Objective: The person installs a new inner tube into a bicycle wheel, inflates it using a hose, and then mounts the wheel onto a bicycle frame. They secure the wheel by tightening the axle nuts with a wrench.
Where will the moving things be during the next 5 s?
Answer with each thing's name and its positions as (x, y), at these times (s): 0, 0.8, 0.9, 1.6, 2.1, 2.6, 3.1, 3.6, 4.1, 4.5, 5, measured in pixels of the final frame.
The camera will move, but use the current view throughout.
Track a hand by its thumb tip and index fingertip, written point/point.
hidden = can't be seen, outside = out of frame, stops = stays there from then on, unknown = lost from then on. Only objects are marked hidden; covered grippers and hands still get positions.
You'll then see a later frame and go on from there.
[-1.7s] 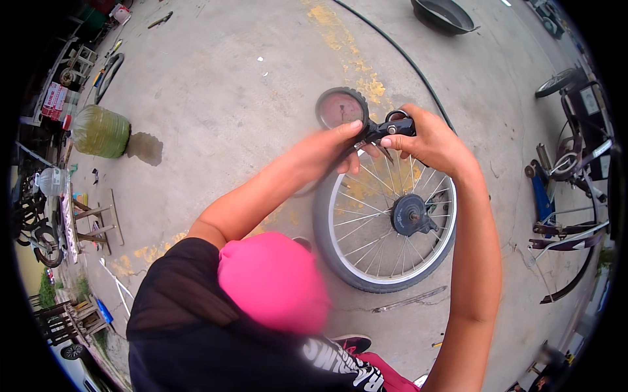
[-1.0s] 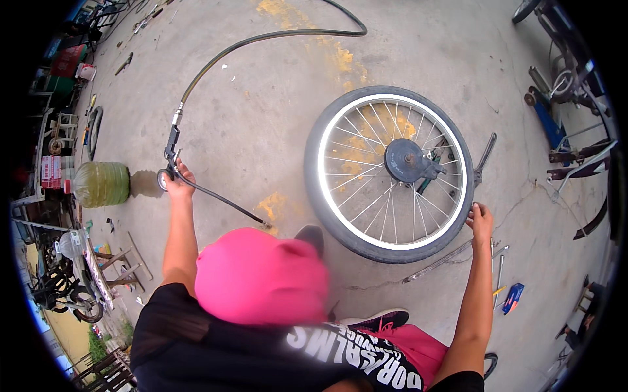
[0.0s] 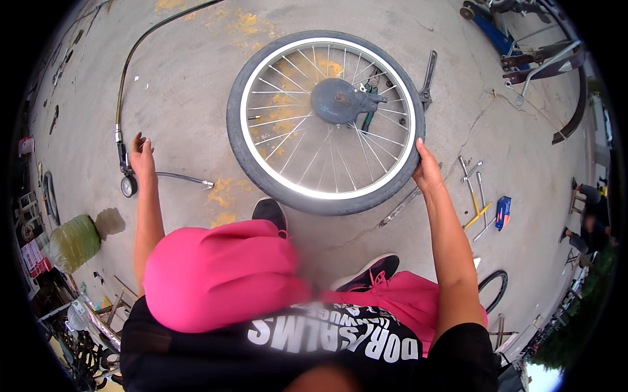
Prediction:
spoked bicycle wheel with tire and drum brake: (330, 116) (322, 115) (322, 114) (344, 56) (306, 11) (283, 10) (317, 0) outside outside (339, 7) (337, 6)
green-handled pliers: (370, 113) (370, 113) (370, 113) (370, 113) (370, 113) (367, 94) (379, 104) stops
small metal axle nut: hidden hidden hidden (347, 93) (347, 93) (347, 93) (346, 91) (346, 92) (354, 65) stops
left hand: (145, 142)/(137, 136) (227, 117)/(229, 121) (227, 116)/(229, 120) (178, 62)/(200, 66) outside outside outside outside outside outside outside
right hand: (418, 137)/(405, 139) (406, 141)/(397, 146) (405, 141)/(396, 146) (489, 79)/(466, 73) outside (353, 105)/(353, 98) (347, 96)/(348, 93) (344, 93)/(348, 89) (351, 70)/(348, 66) (343, 70)/(349, 63) (339, 72)/(346, 64)

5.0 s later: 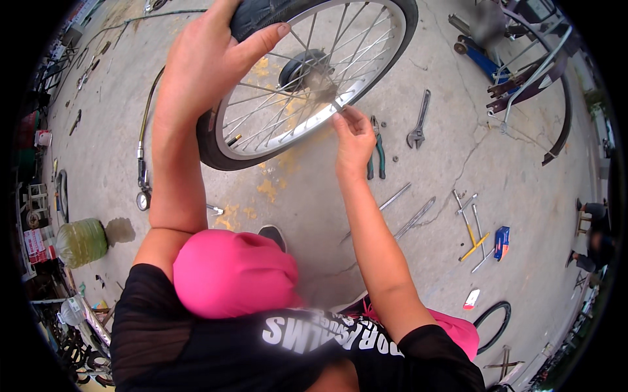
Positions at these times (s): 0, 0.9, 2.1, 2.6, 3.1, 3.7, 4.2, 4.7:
spoked bicycle wheel with tire and drum brake: (307, 74) (302, 76) (315, 155) (361, 177) (461, 234) (441, 210) (479, 224) (473, 225)
purple tricycle with front fork and fender: (528, 83) (528, 83) (528, 83) (528, 83) (528, 83) (528, 83) (550, 66) (540, 64)
left hand: (291, 29)/(249, 19) (289, 43)/(257, 20) (283, 107)/(334, 74) (364, 180)/(426, 175) (498, 281)/(531, 293) (473, 214)/(512, 214) (466, 200)/(513, 187) (464, 190)/(516, 179)
right hand: (337, 116)/(344, 109) (335, 112)/(345, 109) (360, 125)/(356, 133) (381, 152)/(369, 170) (467, 213)/(449, 226) (451, 200)/(436, 213) (510, 88)/(525, 98) (511, 79)/(518, 90)

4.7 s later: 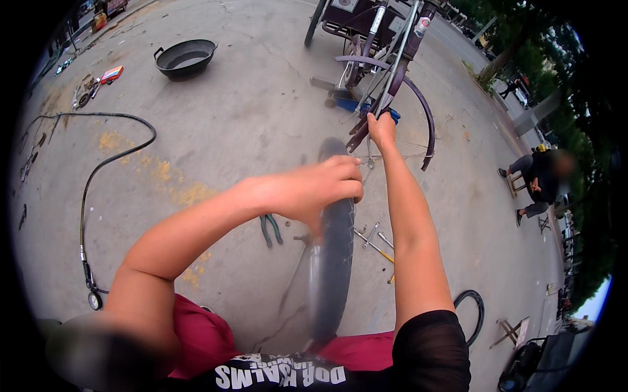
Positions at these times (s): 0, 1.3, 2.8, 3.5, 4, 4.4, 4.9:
spoked bicycle wheel with tire and drum brake: (332, 250) (308, 232) (359, 206) (356, 186) (365, 162) stops
purple tricycle with front fork and fender: (390, 86) (396, 83) (383, 95) (378, 78) (386, 83) (403, 89) (398, 86)
left hand: (316, 227)/(354, 200) (305, 228)/(334, 193) (390, 135)/(365, 118) (382, 122)/(369, 127) (381, 122)/(377, 137) (348, 148)/(347, 161) (353, 146)/(358, 159)
right hand: (368, 114)/(380, 119) (366, 109)/(401, 113) (375, 119)/(389, 115) (372, 126)/(380, 118) (378, 130)/(383, 122) (388, 138)/(386, 136) (385, 134)/(384, 130)

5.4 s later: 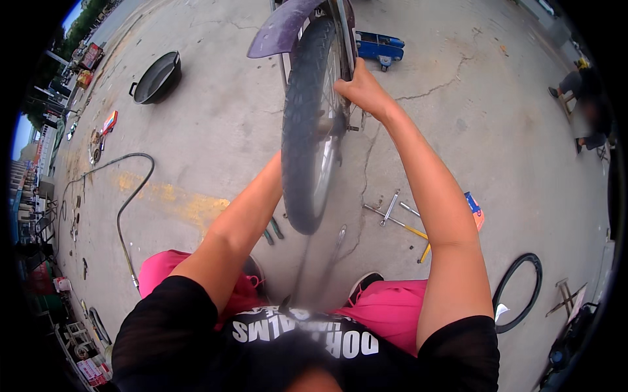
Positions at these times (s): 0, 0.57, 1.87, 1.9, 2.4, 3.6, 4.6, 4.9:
spoked bicycle wheel with tire and drum brake: (314, 125) (316, 129) (345, 129) (343, 129) (321, 124) (318, 121) (341, 123) (343, 120)
left hand: (321, 113)/(330, 113) (316, 115)/(328, 116) (320, 115)/(329, 119) (317, 114)/(329, 119) (311, 112)/(330, 119) (306, 113)/(326, 122) (315, 109)/(329, 116) (317, 109)/(331, 118)
right hand: (336, 82)/(345, 67) (333, 82)/(346, 65) (351, 87)/(357, 72) (349, 87)/(355, 72) (389, 87)/(390, 91) (350, 127)/(347, 125) (364, 126)/(359, 122) (364, 125)/(358, 122)

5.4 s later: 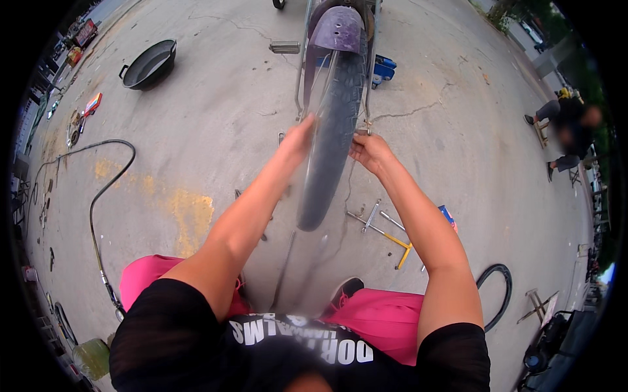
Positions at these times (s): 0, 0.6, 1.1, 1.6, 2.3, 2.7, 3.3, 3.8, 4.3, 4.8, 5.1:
spoked bicycle wheel with tire and drum brake: (333, 132) (301, 118) (302, 117) (295, 122) (296, 121) (297, 119) (300, 114) stops
left hand: (313, 115)/(326, 121) (299, 105)/(312, 113) (310, 106)/(320, 117) (298, 108)/(308, 120) (304, 109)/(312, 121) stops
right hand: (353, 134)/(348, 133) (338, 131)/(336, 129) (342, 137)/(337, 130) (373, 164)/(366, 158) (365, 214)/(360, 210) (360, 212)/(357, 209) (351, 136)/(349, 132) (351, 134)/(350, 129) (349, 136)/(348, 132) (346, 134)/(345, 133) (342, 132)/(341, 130)

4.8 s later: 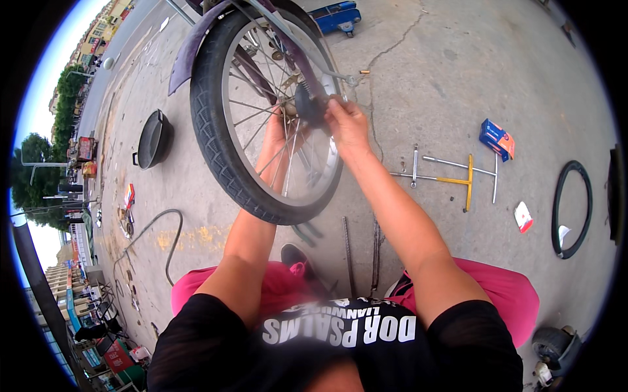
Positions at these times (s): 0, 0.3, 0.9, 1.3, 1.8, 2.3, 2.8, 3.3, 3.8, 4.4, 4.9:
spoked bicycle wheel with tire and drum brake: (279, 108) (279, 109) (278, 110) (279, 112) (280, 111) (280, 110) (278, 112) (278, 113) (285, 115) (292, 113) (307, 109)
left hand: (278, 100)/(294, 104) (277, 101)/(293, 104) (279, 100)/(296, 104) (282, 99)/(298, 104) (282, 99)/(298, 103) (282, 97)/(302, 100) (282, 96)/(303, 94) (285, 97)/(304, 93) (284, 103)/(295, 101) (287, 102)/(299, 101) (291, 101)/(302, 101)
right hand: (331, 101)/(331, 100) (325, 102)/(327, 100) (325, 96)/(325, 94) (342, 105)/(340, 99) (351, 104)/(345, 115) (336, 75)/(328, 72) (328, 69)/(320, 62) (326, 68)/(314, 66) (319, 73)/(311, 71) (346, 97)/(345, 98) (313, 91)/(329, 89)

